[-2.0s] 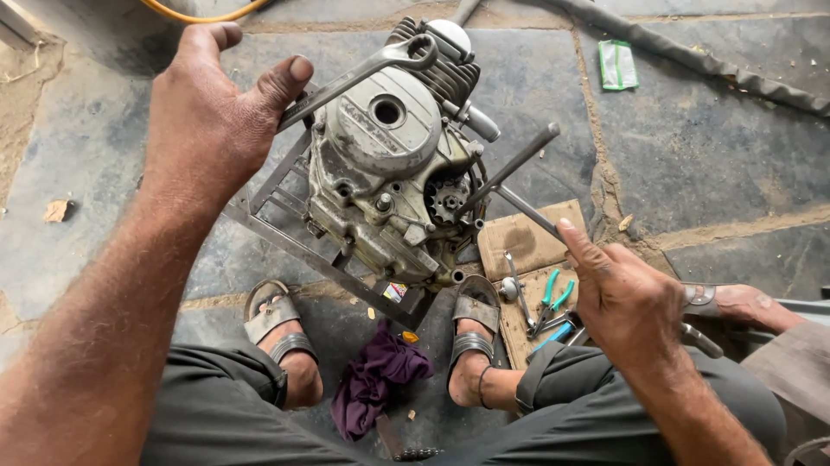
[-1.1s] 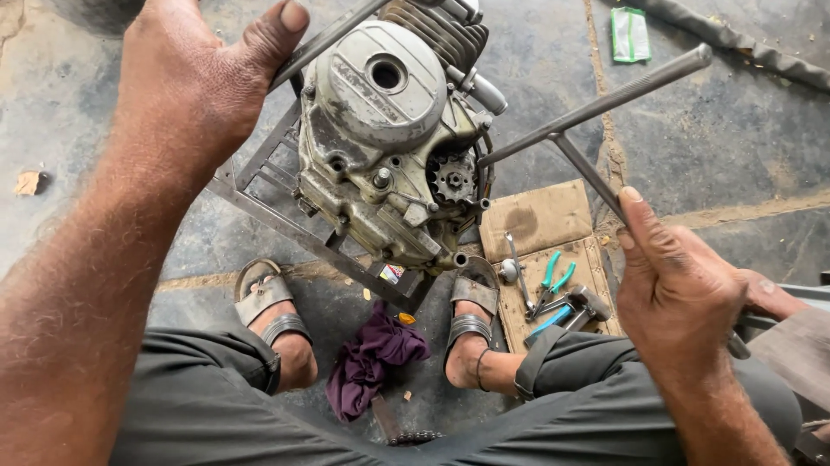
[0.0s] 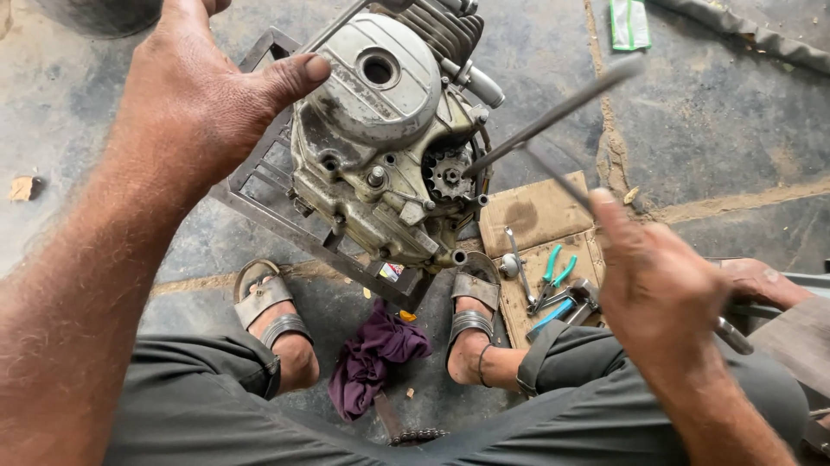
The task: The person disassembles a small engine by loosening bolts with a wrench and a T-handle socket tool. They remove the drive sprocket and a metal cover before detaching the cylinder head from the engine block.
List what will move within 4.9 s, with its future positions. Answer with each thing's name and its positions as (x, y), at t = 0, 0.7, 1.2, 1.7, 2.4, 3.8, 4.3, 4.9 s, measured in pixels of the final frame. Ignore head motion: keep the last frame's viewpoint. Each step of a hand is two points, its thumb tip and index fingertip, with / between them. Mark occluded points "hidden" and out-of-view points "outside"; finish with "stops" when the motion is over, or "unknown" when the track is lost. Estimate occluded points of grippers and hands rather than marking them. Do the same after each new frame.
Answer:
T-handle socket wrench: (604, 217) (606, 218) (594, 221) (615, 216) (615, 223) (609, 227) (586, 235) (571, 236)
offset ring spanner: (301, 57) (298, 50) (297, 50) (300, 50) (295, 56) (301, 60) (302, 69) (274, 78)
left hand: (325, 74)/outside (316, 68)/outside (312, 64)/outside (318, 68)/outside (310, 70)/outside (309, 77)/outside (317, 82)/(213, 5) (280, 85)/(190, 25)
right hand: (598, 231)/(597, 195) (602, 234)/(598, 193) (598, 233)/(592, 192) (611, 232)/(617, 191) (610, 237)/(617, 196) (605, 239)/(608, 198) (597, 246)/(580, 205) (578, 254)/(569, 211)

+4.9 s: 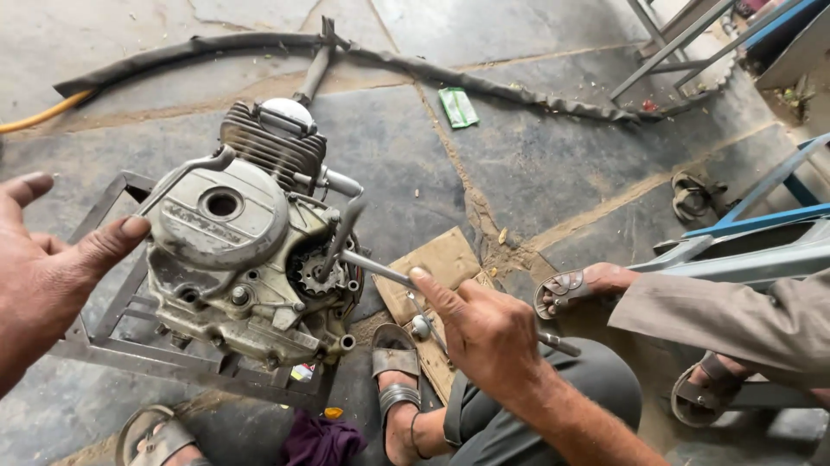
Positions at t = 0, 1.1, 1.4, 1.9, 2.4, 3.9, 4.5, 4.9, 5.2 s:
T-handle socket wrench: (428, 287) (447, 272) (447, 273) (451, 274) (450, 269) (450, 276) (447, 281) stops
offset ring spanner: (135, 217) (171, 228) (170, 227) (171, 224) (172, 224) (175, 230) stops
left hand: (140, 224)/(34, 189) (190, 232)/(70, 164) (189, 233)/(71, 165) (184, 233)/(63, 168) (183, 233)/(66, 165) (189, 237)/(72, 169) stops
right hand: (439, 300)/(419, 268) (438, 277)/(446, 271) (435, 276)/(445, 269) (437, 278)/(446, 271) (440, 274)/(447, 271) (438, 281)/(444, 276) (434, 286)/(440, 281) stops

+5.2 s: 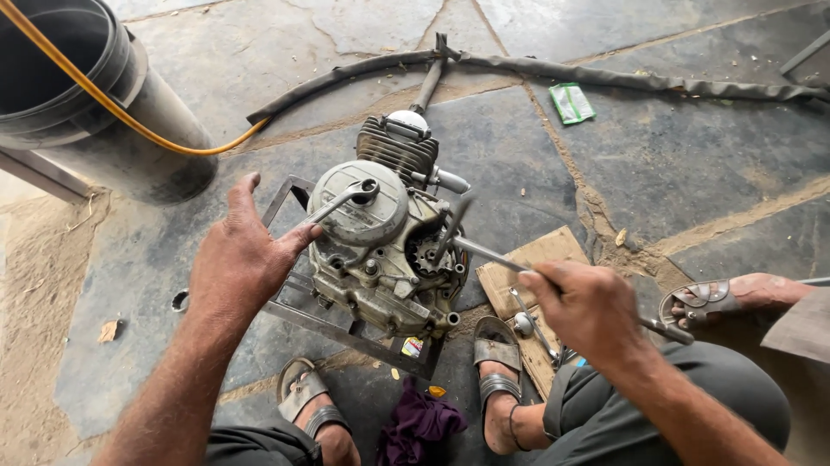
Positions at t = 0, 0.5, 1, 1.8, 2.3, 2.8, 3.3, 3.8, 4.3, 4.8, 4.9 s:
T-handle socket wrench: (539, 276) (547, 275) (556, 265) (622, 212) (642, 207) (644, 219) (666, 219) (660, 219) (649, 209) (657, 210) (658, 210)
offset ring spanner: (309, 224) (307, 224) (310, 222) (306, 237) (427, 413) (439, 392) (470, 339) (453, 361) (472, 369) (470, 379) (470, 379)
left hand: (318, 230)/(244, 176) (320, 230)/(243, 175) (321, 230)/(244, 177) (350, 257)/(288, 198) (468, 421)/(452, 411) (469, 393)/(457, 379) (488, 376)/(489, 350) (480, 396)/(469, 379) (494, 411)/(478, 393) (494, 438)/(481, 400) (472, 429)/(461, 392)
right hand: (527, 278)/(532, 275) (531, 278)/(540, 274) (545, 274)/(548, 269) (616, 220)/(604, 229) (639, 215)/(623, 220) (640, 221)/(617, 231) (661, 216)/(640, 221) (659, 211)/(636, 215) (646, 213)/(627, 215) (653, 215)/(634, 221) (655, 216)/(633, 220)

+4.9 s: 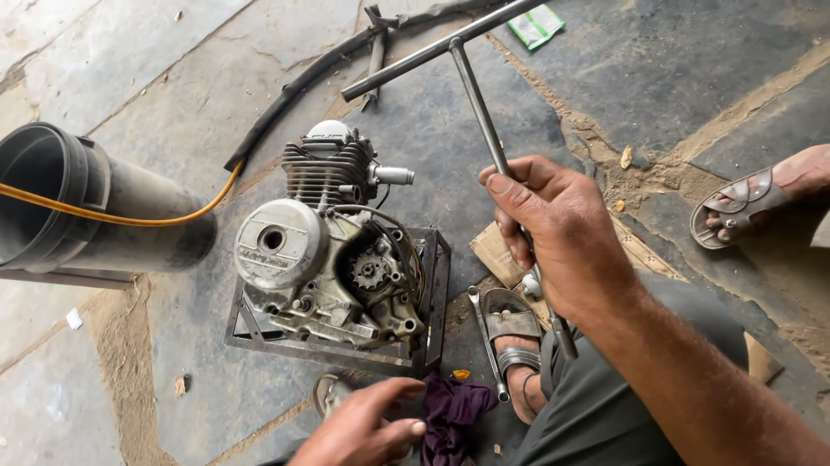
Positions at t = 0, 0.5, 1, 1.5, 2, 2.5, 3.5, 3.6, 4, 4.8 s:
T-handle socket wrench: (503, 171) (497, 170) (445, 222) (418, 212) (401, 227) (462, 224) (451, 249) (447, 259) (309, 231) (515, 159)
left hand: (420, 426)/(419, 387) (254, 268)/(265, 258) (202, 230)/(201, 224) (261, 204)/(255, 200) (263, 215)/(245, 196) (274, 221)/(250, 200) (383, 311)/(378, 264) (384, 314)/(388, 277) (266, 282)/(265, 254) (291, 308)/(246, 233)
right hand: (495, 181)/(486, 188) (494, 183)/(481, 185) (448, 238)/(443, 236) (418, 225)/(424, 214) (398, 239)/(405, 222) (453, 192)/(434, 213) (516, 156)/(438, 207) (501, 164)/(421, 200) (472, 182)/(450, 179) (574, 116)/(539, 160)

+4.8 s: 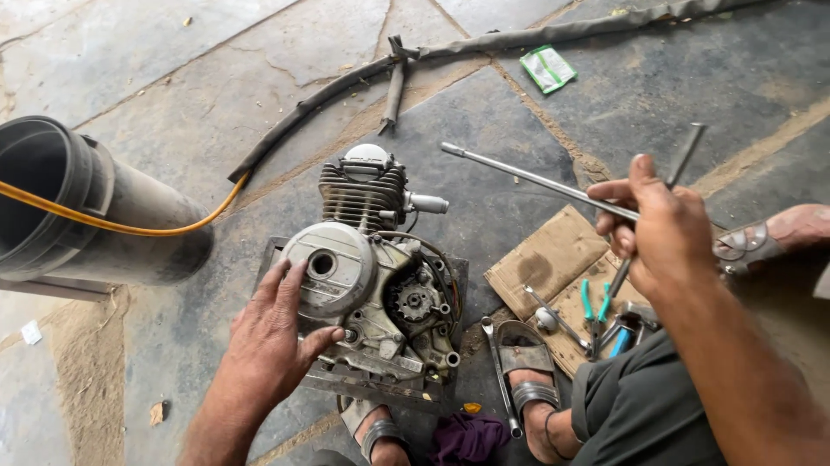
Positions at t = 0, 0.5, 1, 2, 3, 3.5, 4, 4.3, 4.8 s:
T-handle socket wrench: (577, 194) (519, 220) (506, 218) (550, 227) (598, 232) (588, 216) (603, 268) (597, 277) (549, 262)
left hand: (339, 333)/(293, 253) (342, 343)/(305, 261) (341, 352)/(302, 268) (319, 305)/(286, 259) (319, 287)/(282, 250) (328, 296)/(283, 246) (335, 304)/(285, 245) (333, 303)/(283, 246) (341, 324)/(285, 242)
right hand: (642, 159)/(601, 197) (584, 184)/(553, 220) (577, 184)/(545, 218) (583, 207)/(589, 215) (685, 190)/(667, 203) (704, 198)/(685, 197) (706, 221)/(681, 190) (689, 225)/(671, 195) (624, 224)/(620, 195)

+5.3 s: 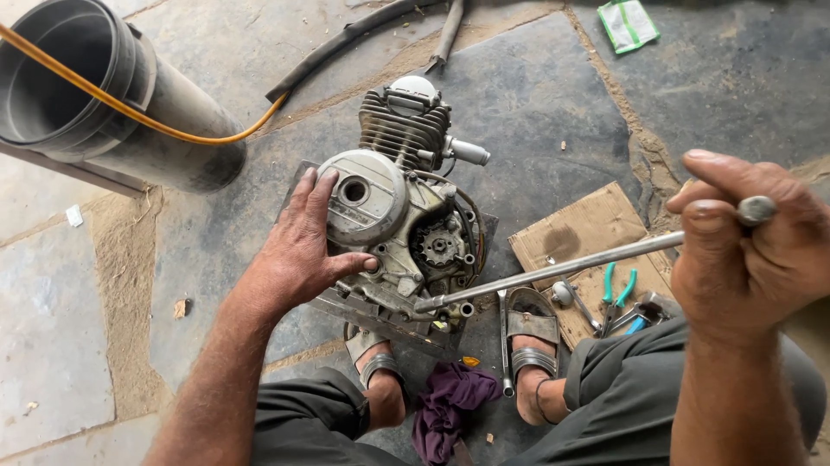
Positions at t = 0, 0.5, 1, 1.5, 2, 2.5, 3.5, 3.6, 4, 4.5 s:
T-handle socket wrench: (599, 259) (598, 243) (592, 243) (584, 246) (611, 236) (485, 232) (471, 203) (466, 221) (414, 246) (357, 186)
left hand: (375, 270)/(328, 169) (368, 282)/(328, 171) (369, 280)/(329, 171) (367, 279)/(330, 168) (369, 279)/(340, 160) (371, 273)/(339, 157) (372, 267)/(333, 161) (371, 267)/(332, 161) (419, 283)/(411, 196) (454, 227)/(454, 223)
right hand: (696, 208)/(698, 171) (719, 206)/(716, 170) (715, 189)/(705, 178) (672, 173)/(675, 177) (651, 224)/(716, 150) (439, 180)/(446, 145) (708, 5)/(571, 155) (662, 17)/(542, 180) (448, 78)/(423, 225) (290, 90)/(275, 84)

